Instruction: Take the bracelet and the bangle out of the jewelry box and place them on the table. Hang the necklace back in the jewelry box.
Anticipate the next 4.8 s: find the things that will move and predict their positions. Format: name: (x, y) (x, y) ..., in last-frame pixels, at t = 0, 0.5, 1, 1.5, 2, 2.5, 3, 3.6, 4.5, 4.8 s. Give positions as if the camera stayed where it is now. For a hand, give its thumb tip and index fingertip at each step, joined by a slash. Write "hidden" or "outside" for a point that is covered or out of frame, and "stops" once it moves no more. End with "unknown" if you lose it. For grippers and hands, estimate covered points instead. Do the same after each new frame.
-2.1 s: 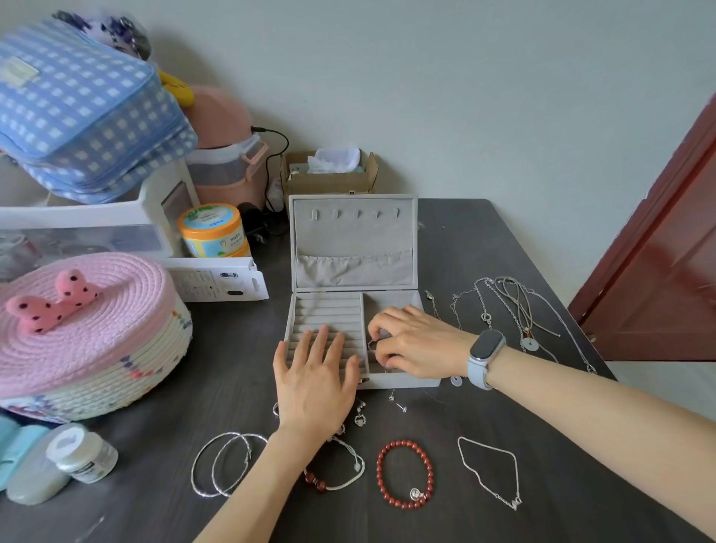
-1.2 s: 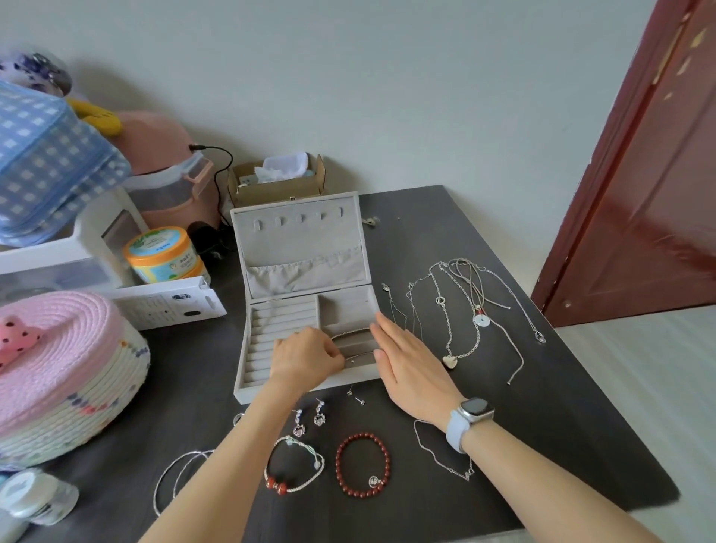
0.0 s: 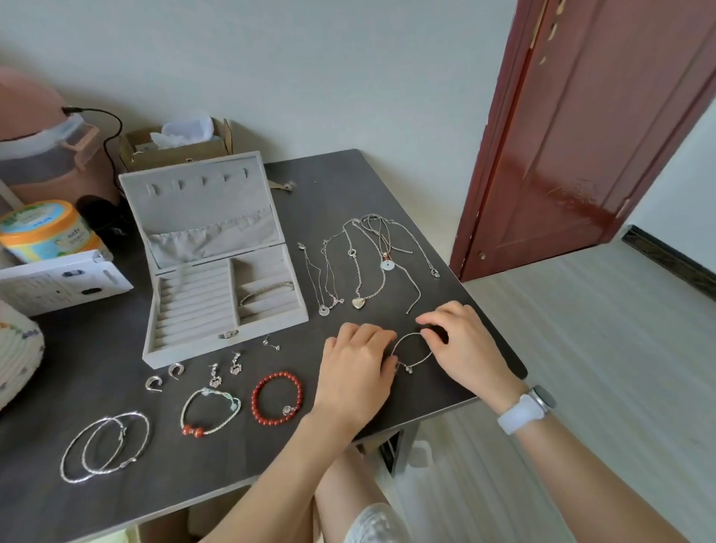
brown cord necklace with disc pendant: (384, 238) (384, 238) (384, 238) (388, 250) (375, 170) (230, 80) (166, 129) (247, 166) (311, 216) (286, 186)
thin silver chain necklace: (414, 240) (414, 240) (414, 240) (419, 284) (394, 233) (260, 187) (207, 182) (269, 235) (371, 244) (384, 265)
left hand: (393, 353)/(394, 343) (414, 377)/(409, 341) (318, 278)/(301, 256) (318, 277)/(299, 256) (315, 276)/(298, 254) (241, 183)/(225, 149) (148, 201)/(198, 208) (202, 231)/(209, 228) (242, 155)/(241, 158) (214, 107)/(208, 106)
right hand: (424, 327)/(417, 318) (429, 322)/(421, 306) (389, 226)/(388, 235) (385, 218)/(378, 226) (376, 133)/(363, 135) outside (156, 20)/(124, 7) (260, 86)/(243, 78) (347, 202)/(337, 205) (362, 231)/(351, 241)

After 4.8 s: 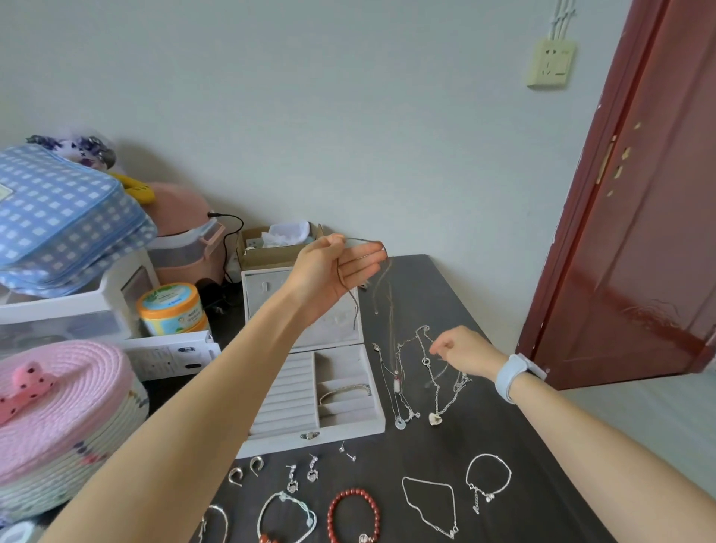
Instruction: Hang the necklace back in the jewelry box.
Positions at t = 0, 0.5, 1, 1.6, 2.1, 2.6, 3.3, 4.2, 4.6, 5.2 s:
brown cord necklace with disc pendant: (390, 308) (361, 273) (296, 260) (309, 272) (316, 283) (294, 300) (300, 301) (298, 295) (299, 298) (305, 298)
left hand: (344, 241)/(344, 244) (305, 209)/(307, 211) (217, 267)/(226, 267) (280, 286)/(285, 290) (294, 334)/(285, 341) (268, 283)/(263, 263) (287, 286)/(291, 286) (266, 288)/(270, 297) (269, 302)/(275, 307) (294, 291)/(297, 289)
right hand: (443, 347)/(429, 353) (352, 284)/(343, 286) (299, 228)/(284, 234) (319, 225)/(311, 223) (322, 242)/(315, 242) (285, 285)/(276, 271) (291, 291)/(298, 275) (303, 268)/(306, 273) (312, 289)/(314, 293) (322, 317)/(320, 314)

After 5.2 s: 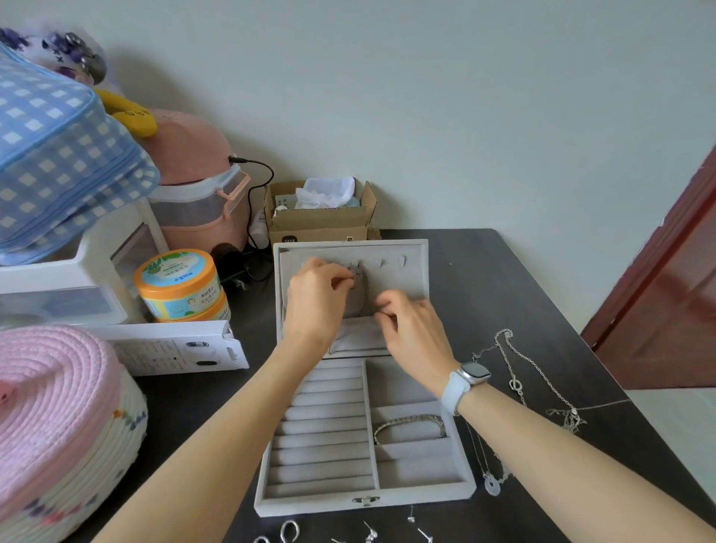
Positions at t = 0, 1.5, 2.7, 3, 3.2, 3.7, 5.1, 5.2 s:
thin silver chain necklace: (573, 418) (573, 418) (567, 418) (602, 400) (634, 398) (641, 351) (316, 457) (311, 453)
left hand: (344, 277)/(347, 274) (348, 318)/(332, 346) (497, 448)/(470, 404) (514, 452)/(471, 405) (513, 463)/(470, 407) (494, 430)/(477, 393) (307, 404)/(331, 384) (316, 403)/(333, 388)
right hand: (380, 314)/(376, 309) (395, 351)/(375, 326) (609, 407)/(589, 407) (668, 360)/(650, 359) (688, 335)/(678, 341) (678, 251)/(672, 268) (344, 443)/(338, 442) (355, 443)/(348, 441)

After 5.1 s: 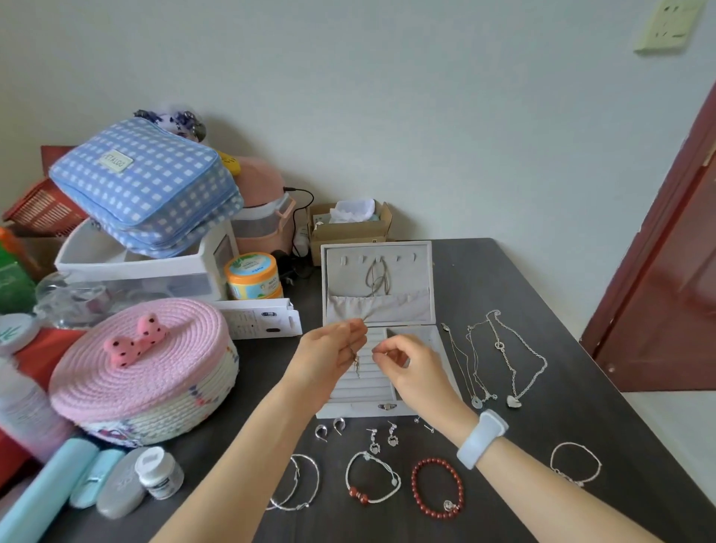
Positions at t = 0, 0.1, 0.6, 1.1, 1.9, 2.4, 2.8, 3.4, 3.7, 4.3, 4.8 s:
thin silver chain necklace: (358, 356) (355, 356) (388, 323) (382, 328) (394, 326) (401, 339) (393, 326) (381, 326) (380, 328) (379, 327) (372, 299)
left hand: (352, 329)/(365, 322) (357, 329)/(366, 325) (381, 303)/(385, 301) (373, 311)/(378, 311) (392, 323)/(396, 329) (381, 311)/(386, 329) (371, 300)/(380, 311) (393, 280)/(408, 285) (378, 273)/(398, 272) (358, 311)/(365, 310) (371, 284)/(377, 292)
right hand: (374, 353)/(370, 353) (380, 356)/(376, 356) (386, 344)/(383, 329) (394, 325)/(393, 327) (391, 312)/(393, 300) (406, 338)/(396, 338) (414, 326)/(405, 328) (392, 339)/(385, 321) (386, 330)/(382, 327) (425, 306)/(421, 311) (397, 306)/(386, 300)

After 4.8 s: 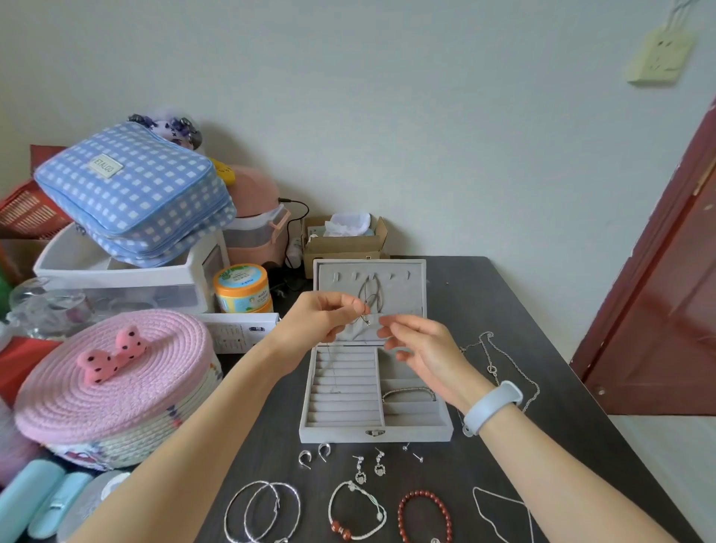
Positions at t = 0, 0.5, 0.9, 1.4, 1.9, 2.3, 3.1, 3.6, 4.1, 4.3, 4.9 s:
thin silver chain necklace: (364, 321) (359, 334) (375, 320) (410, 250) (414, 239) (396, 271) (384, 282) (389, 296) stops
silver heart pendant necklace: (507, 369) (507, 369) (507, 369) (507, 369) (507, 369) (507, 369) (507, 369) (507, 369) (507, 369) (508, 351) (509, 279)
left hand: (363, 305)/(369, 314) (367, 307)/(372, 316) (331, 308)/(332, 304) (355, 294)/(361, 293) (381, 298)/(386, 296) (381, 322)/(383, 328) (381, 322)/(373, 308) (375, 327)/(375, 322) (458, 382)/(439, 357) (458, 383)/(440, 360) (440, 353)/(432, 330)
right hand: (389, 327)/(378, 322) (377, 322)/(370, 323) (416, 303)/(410, 310) (434, 209)/(430, 212) (420, 199)/(416, 202) (397, 225)/(393, 230) (404, 281)/(400, 283) (435, 318)/(426, 308) (500, 350)/(506, 353) (507, 350)/(502, 354) (496, 232)/(482, 229)

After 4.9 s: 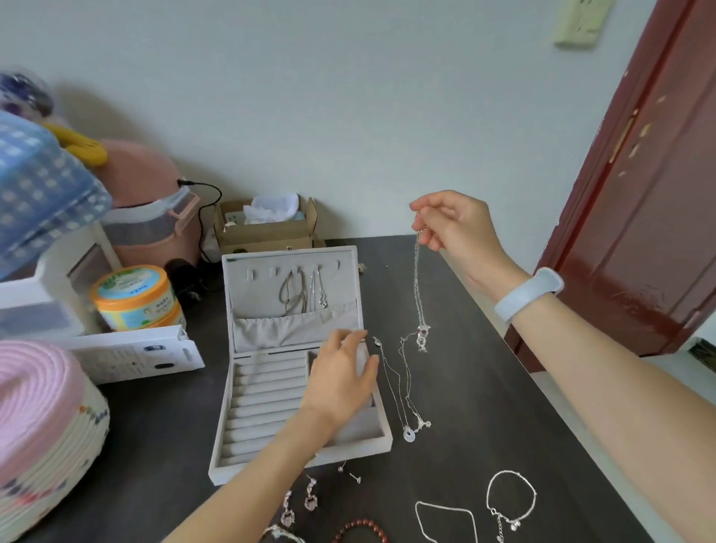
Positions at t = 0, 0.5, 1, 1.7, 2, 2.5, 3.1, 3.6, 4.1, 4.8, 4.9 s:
silver heart pendant necklace: (420, 300) (244, 212) (232, 242) (260, 289) (265, 289) (269, 297) (272, 292) stops
fine silver necklace with small charms: (408, 383) (408, 383) (408, 383) (408, 383) (408, 383) (408, 383) (408, 383) (410, 390) (411, 360) (260, 283) (244, 281)
left hand: (375, 353)/(366, 326) (267, 299)/(271, 290) (259, 359)/(259, 329) (257, 352)/(263, 328) (258, 353)/(263, 332) (257, 357)/(260, 334) (341, 373)/(329, 337) (362, 389)/(342, 359) (361, 389)/(344, 360) (243, 369)/(244, 338) (243, 369)/(245, 338)
right hand: (426, 212)/(410, 209) (294, 139)/(273, 133) (261, 166)/(244, 162) (264, 255)/(266, 261) (274, 253)/(277, 260) (282, 288)/(278, 279) (411, 333)/(400, 326) (397, 342)/(402, 345) (405, 305)/(401, 309) (269, 218)/(256, 213) (260, 220)/(246, 217)

